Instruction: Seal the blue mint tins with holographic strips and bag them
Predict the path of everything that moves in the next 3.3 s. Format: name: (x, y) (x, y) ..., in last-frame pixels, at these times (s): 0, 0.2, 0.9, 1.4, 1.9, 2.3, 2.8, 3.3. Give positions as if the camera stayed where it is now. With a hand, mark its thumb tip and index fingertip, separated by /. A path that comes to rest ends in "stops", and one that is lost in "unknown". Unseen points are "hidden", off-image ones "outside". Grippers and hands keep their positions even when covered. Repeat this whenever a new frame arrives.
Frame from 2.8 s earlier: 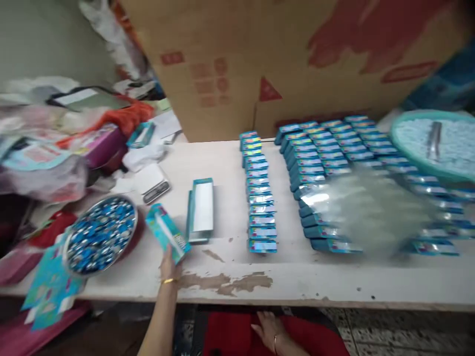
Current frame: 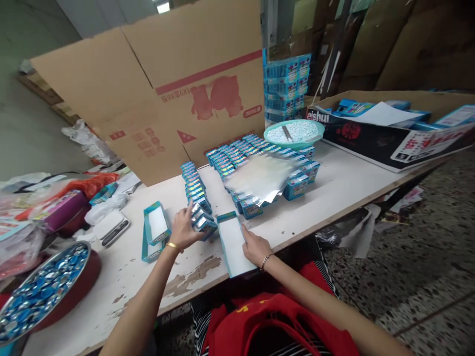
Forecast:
teal cardboard display tray: (236, 245) (236, 249) (232, 248) (231, 247) (235, 248) (231, 248) (230, 242) (230, 236)
bunch of three blue mint tins: (203, 220) (212, 216) (224, 214) (224, 214) (224, 214) (224, 214) (225, 211) (222, 207)
bunch of three blue mint tins: (197, 198) (197, 198) (197, 198) (199, 199) (177, 233) (234, 245) (235, 244) (234, 240)
left hand: (205, 230)/(192, 200) (214, 229)/(194, 197) (218, 210)/(210, 187) (205, 211)/(203, 189) (185, 246)/(161, 211) (235, 260)/(229, 223) (248, 259)/(247, 223) (250, 237)/(251, 211)
right hand: (246, 243)/(241, 224) (245, 242)/(241, 223) (243, 238)/(239, 218) (242, 237)/(239, 219) (245, 234)/(238, 221) (245, 235)/(237, 221) (245, 237)/(238, 227) (245, 180)/(246, 174)

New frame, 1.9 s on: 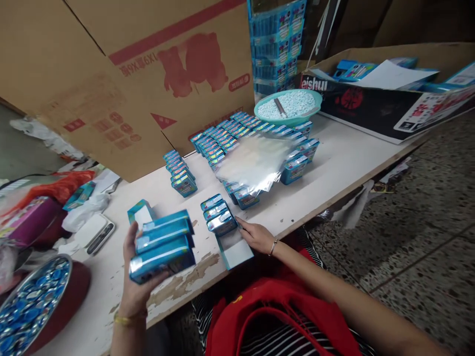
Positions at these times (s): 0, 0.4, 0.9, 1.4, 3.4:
teal cardboard display tray: (232, 243) (228, 243) (226, 238) (225, 236) (227, 239)
bunch of three blue mint tins: (163, 245) (231, 247) (232, 243) (231, 242) (226, 247)
clear plastic bag: hidden hidden hidden (253, 159) (242, 169)
left hand: (172, 264)/(138, 223) (234, 265)/(222, 226) (248, 259)/(242, 221) (248, 240)/(247, 210) unknown
right hand: (241, 230)/(233, 216) (241, 231)/(232, 216) (242, 234)/(233, 223) (236, 170)/(237, 162) (239, 149)/(236, 151)

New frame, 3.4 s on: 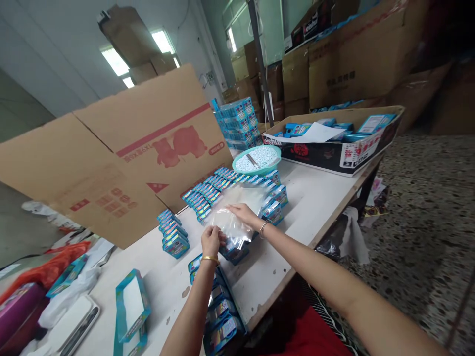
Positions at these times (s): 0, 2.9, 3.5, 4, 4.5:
teal cardboard display tray: (223, 311) hidden hidden (253, 330) outside
bunch of three blue mint tins: (202, 274) hidden hidden (244, 297) outside
bunch of three blue mint tins: (222, 322) hidden hidden outside outside
clear plastic bag: (232, 223) (224, 234) (233, 246) (242, 259) (198, 303)
right hand: (222, 210)/(222, 209) (215, 267)/(206, 257) unknown

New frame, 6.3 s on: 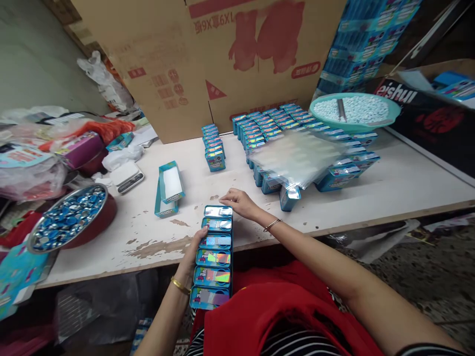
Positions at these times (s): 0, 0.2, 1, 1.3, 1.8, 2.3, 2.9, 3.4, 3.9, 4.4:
teal cardboard display tray: (215, 258) (216, 250) (218, 235) (218, 235) (218, 235) (218, 235) (218, 235) (218, 235) (212, 253) (219, 232)
bunch of three blue mint tins: (217, 225) (217, 220) (217, 209) (217, 209) (217, 209) (217, 209) (217, 209) (217, 209) (197, 235) (203, 226)
bunch of three blue mint tins: (212, 278) (213, 269) (215, 248) (215, 248) (215, 248) (215, 248) (215, 248) (215, 248) (228, 265) (235, 230)
clear plastic bag: (225, 188) (225, 184) (220, 178) (218, 178) (215, 178) (217, 174) (218, 190) (215, 229) (213, 249) (218, 228)
left hand: (210, 227)/(217, 228) (211, 221)/(217, 222) (208, 201)/(209, 196) (207, 194)/(205, 201) (206, 196)/(203, 204) (203, 197)/(198, 209) (205, 212)/(205, 220) (205, 261)/(206, 267) (228, 297)/(227, 306) (188, 219)/(181, 217)
right hand: (221, 202)/(218, 203) (226, 202)/(219, 203) (233, 194)/(233, 197) (232, 190)/(232, 195) (232, 191)/(232, 196) (231, 195)/(230, 200) (237, 211)/(237, 217) (243, 256)/(243, 262) (253, 258)/(260, 269) (249, 227)/(258, 237)

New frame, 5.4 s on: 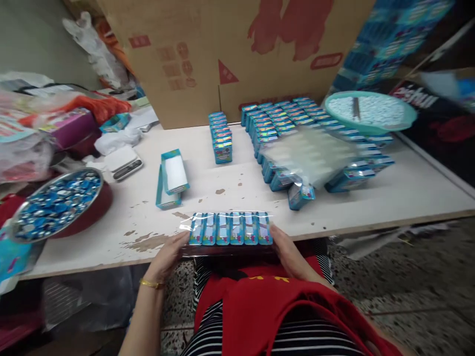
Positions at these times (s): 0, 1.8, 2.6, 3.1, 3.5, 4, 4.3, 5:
teal cardboard display tray: (230, 235) outside hidden hidden hidden hidden hidden hidden
teal cardboard display tray: (175, 171) (175, 171) (175, 171) (175, 171) (176, 177) (236, 198) (236, 198) (238, 203)
bunch of three blue mint tins: (210, 228) outside hidden hidden hidden hidden hidden hidden
bunch of three blue mint tins: (251, 228) (129, 339) hidden hidden hidden hidden hidden hidden
bunch of three blue mint tins: (223, 150) (223, 150) (223, 150) (223, 150) (223, 150) (223, 150) (219, 148) (238, 172)
clear plastic bag: (227, 233) outside hidden hidden hidden hidden hidden hidden
left hand: (195, 234)/(201, 233) outside unknown
right hand: (270, 225)/(256, 218) (112, 330)/(137, 321) unknown

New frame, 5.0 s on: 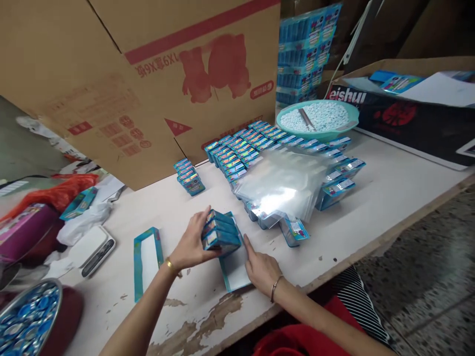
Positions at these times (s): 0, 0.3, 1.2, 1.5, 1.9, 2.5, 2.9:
teal cardboard display tray: (235, 264) (232, 259) (229, 259) (232, 256) (232, 256) (224, 265) (232, 257)
bunch of three blue mint tins: (221, 233) (226, 225) (220, 225) stops
bunch of three blue mint tins: (191, 182) (191, 182) (191, 187) (191, 229) (193, 228) (194, 288) (225, 267)
left hand: (220, 251)/(210, 206) (229, 245)/(226, 206) (194, 191)/(183, 168) (191, 241)/(184, 206) (199, 237)/(185, 203) (204, 319)/(171, 261) (231, 301)/(196, 250)
right hand: (250, 261)/(245, 236) (249, 260)/(242, 236) (248, 259)/(241, 236) (249, 259)/(242, 239) (249, 259)/(243, 238) outside/(187, 272) (252, 265)/(245, 243)

